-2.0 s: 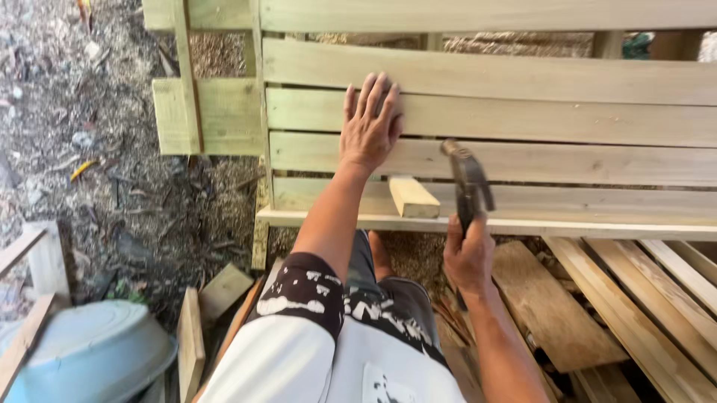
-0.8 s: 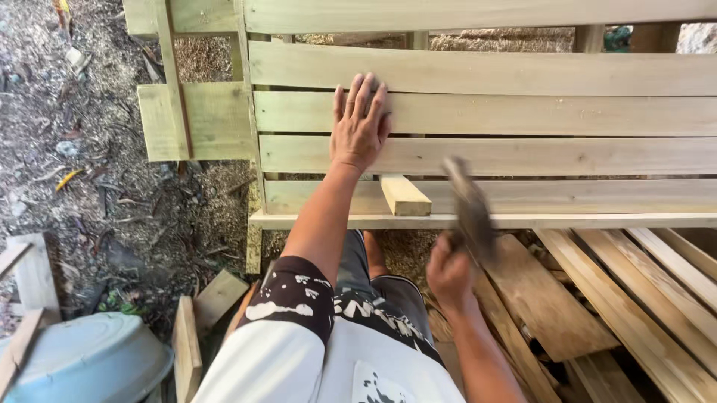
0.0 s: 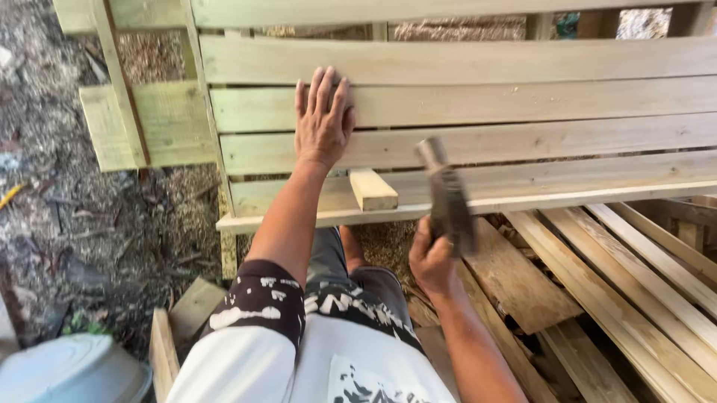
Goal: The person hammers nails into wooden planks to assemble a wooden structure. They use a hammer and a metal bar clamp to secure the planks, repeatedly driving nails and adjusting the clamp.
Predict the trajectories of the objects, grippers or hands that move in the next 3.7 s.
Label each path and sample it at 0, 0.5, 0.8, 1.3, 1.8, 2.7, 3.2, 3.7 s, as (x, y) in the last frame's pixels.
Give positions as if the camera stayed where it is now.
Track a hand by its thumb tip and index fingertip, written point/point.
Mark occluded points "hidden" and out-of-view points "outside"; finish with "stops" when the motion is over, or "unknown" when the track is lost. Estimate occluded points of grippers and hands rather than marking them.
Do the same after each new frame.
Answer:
black claw hammer: (446, 213) (411, 195) (414, 194) (532, 155) (562, 135) stops
short pale wooden block: (372, 189) (372, 189) (372, 189) (372, 189) (425, 196) outside outside outside
left hand: (351, 107)/(346, 74) (349, 110)/(344, 78) (348, 109)/(345, 77) (339, 115)/(338, 86) (414, 218)/(408, 203) outside (484, 225)/(476, 223) (550, 199)/(538, 200)
right hand: (420, 218)/(429, 198) (402, 205)/(416, 203) (408, 206)/(421, 209) (522, 155)/(534, 154) (513, 195)/(514, 191) (458, 293)/(449, 295) (488, 281)/(479, 279) (552, 296)/(541, 295)

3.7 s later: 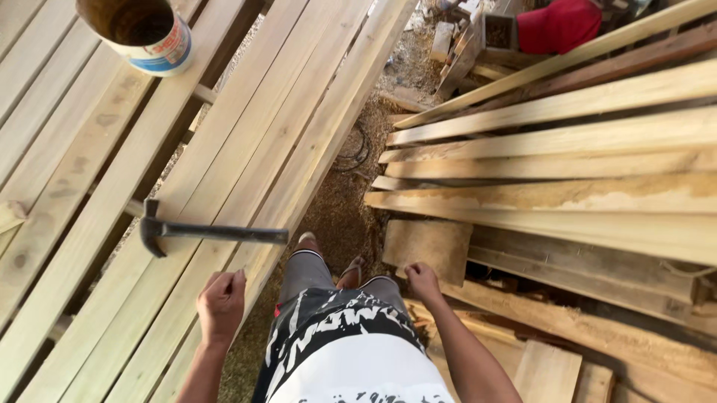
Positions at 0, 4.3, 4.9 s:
long metal pipe clamp with red jaws: hidden (137, 327) outside
left hand: (239, 272)/(238, 280) (217, 336)/(224, 350) outside
right hand: (403, 261)/(402, 267) outside outside

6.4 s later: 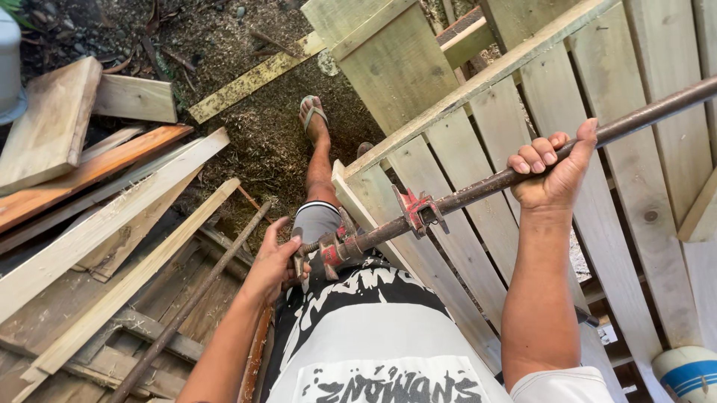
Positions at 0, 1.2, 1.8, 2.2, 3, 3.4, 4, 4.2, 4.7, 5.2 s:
long metal pipe clamp with red jaws: (560, 153) (563, 157) (561, 152) (566, 150) (567, 143) (561, 142) (593, 174) (595, 163) (587, 232) (587, 232)
left hand: (297, 238)/(293, 223) (356, 261)/(336, 213) (348, 248)/(342, 213) (348, 248)/(343, 213) (352, 253)/(348, 215) (372, 262)/(343, 232) (405, 258)/(400, 239) (418, 253)/(405, 234) (423, 277)/(417, 254) (431, 271)/(422, 253)
right hand: (603, 124)/(563, 149) (614, 123)/(567, 146) (404, 229)/(443, 193) (414, 218)/(437, 191) (423, 217)/(436, 196) (428, 222)/(440, 201) (448, 242)/(467, 225) (456, 238)/(477, 224) (471, 276)/(490, 239) (501, 272)/(512, 236)

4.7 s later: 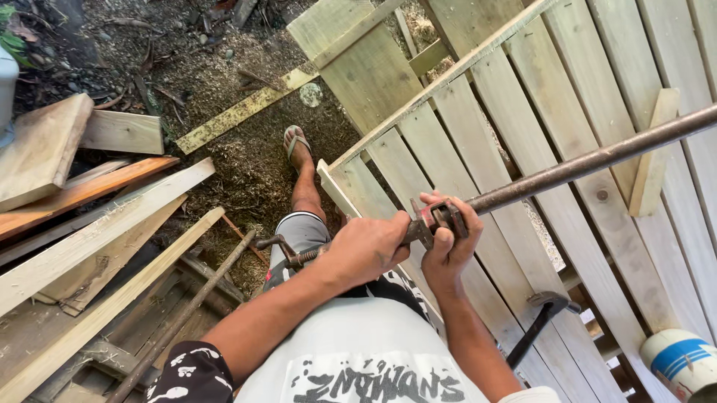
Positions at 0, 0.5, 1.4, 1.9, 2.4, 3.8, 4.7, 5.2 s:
long metal pipe clamp with red jaws: (538, 182) (538, 182) (527, 175) (536, 150) (529, 155) (484, 123) (467, 130) (492, 118)
left hand: (405, 251)/(397, 231) (411, 244)/(401, 227) (398, 251)/(391, 240) (399, 243)/(388, 225) (390, 244)/(382, 228) (295, 256)/(288, 205) (311, 252)/(303, 225) (295, 233)/(310, 251)
right hand: (445, 231)/(458, 200) (471, 222)/(478, 196) (467, 214)/(468, 193) (444, 223)/(468, 181) (461, 204)/(467, 182) (441, 162)/(444, 145) (446, 159)/(451, 141) (447, 158)/(453, 142)

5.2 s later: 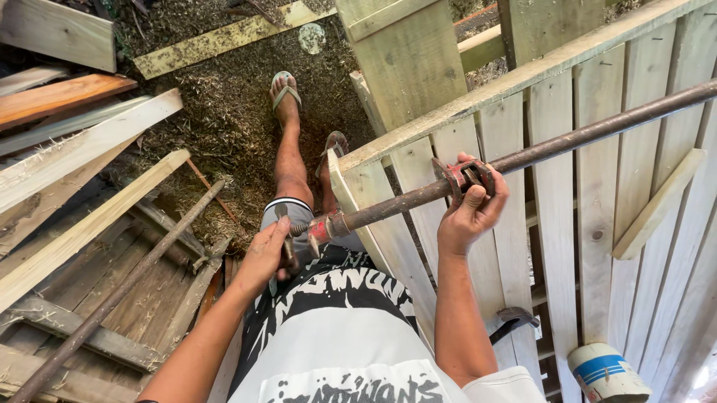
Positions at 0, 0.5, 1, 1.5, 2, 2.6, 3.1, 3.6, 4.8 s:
long metal pipe clamp with red jaws: (538, 152) (540, 148) (548, 146) (549, 133) (536, 131) (543, 125) (560, 116) (552, 123) (544, 128)
left hand: (284, 220)/(297, 240) (284, 224)/(284, 247) (292, 222)/(286, 248) (281, 233)/(284, 248) (292, 240)/(295, 228) (262, 214)/(270, 217) (294, 206)/(299, 221) (290, 207)/(297, 217) (295, 218)/(290, 215)
right hand: (480, 189)/(487, 167) (480, 186)/(487, 165) (478, 182)/(488, 164) (474, 173)/(481, 153) (473, 167)/(483, 146) (476, 162)/(484, 142) (492, 160)/(484, 140) (486, 167)/(487, 150) (428, 200)/(443, 193)

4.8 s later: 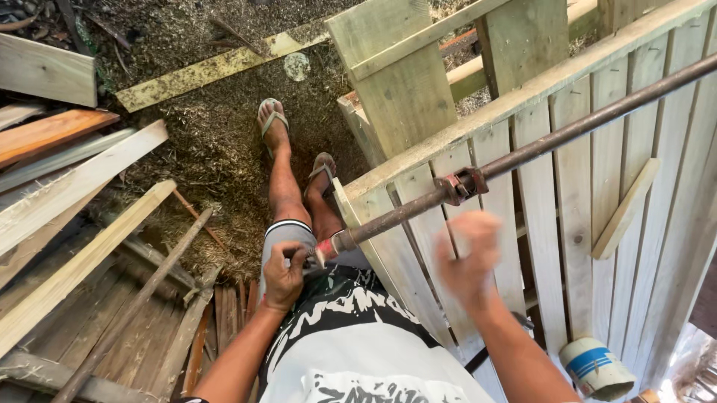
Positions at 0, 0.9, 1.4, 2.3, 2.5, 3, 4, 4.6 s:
long metal pipe clamp with red jaws: (527, 153) (528, 151) (521, 147) (501, 156) (500, 150) (508, 163) (521, 163) (513, 173)
left hand: (302, 248)/(296, 245) (301, 282)/(292, 245) (278, 250)/(279, 249) (285, 261)/(282, 241) (266, 235)/(280, 239) (299, 229)/(308, 243) (293, 225)/(287, 234) (299, 278)/(282, 234)
right hand: (436, 227)/(450, 220) (364, 207)/(378, 218) (362, 206)/(376, 218) (487, 136)/(489, 147) (476, 126)/(486, 155) (469, 150)/(480, 179) (462, 158)/(481, 182) (444, 214)/(459, 177)

